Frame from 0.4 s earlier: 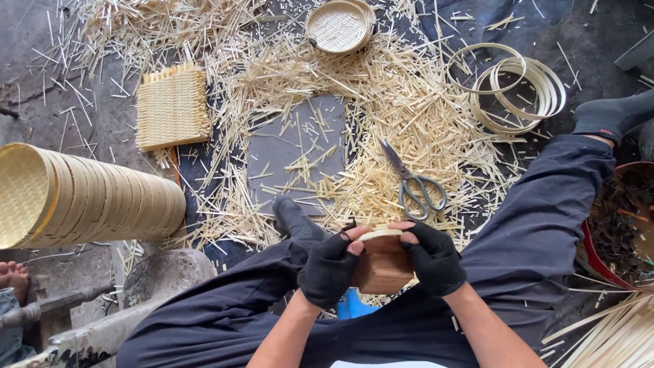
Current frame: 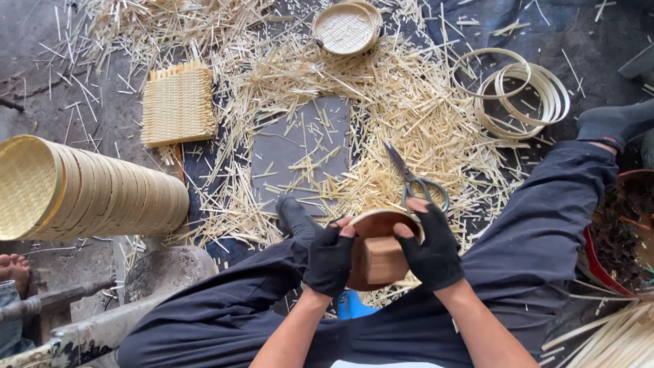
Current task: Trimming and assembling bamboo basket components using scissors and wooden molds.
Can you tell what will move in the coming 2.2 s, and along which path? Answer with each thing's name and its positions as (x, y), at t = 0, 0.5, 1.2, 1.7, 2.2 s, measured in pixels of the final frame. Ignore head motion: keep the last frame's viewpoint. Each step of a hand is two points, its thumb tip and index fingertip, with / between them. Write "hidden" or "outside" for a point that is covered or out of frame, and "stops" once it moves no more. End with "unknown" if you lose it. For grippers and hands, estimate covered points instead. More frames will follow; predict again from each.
round wooden mold with block handle and bamboo rim: (382, 251) (383, 229) stops
left hand: (353, 229)/(355, 220) (369, 238)/(363, 213) (355, 228)/(349, 225) (349, 223)/(339, 207) (344, 218)/(342, 217)
right hand: (400, 228)/(408, 208) (383, 240)/(402, 208) (375, 241)/(408, 209) (389, 230)/(402, 214) (379, 243)/(402, 209)

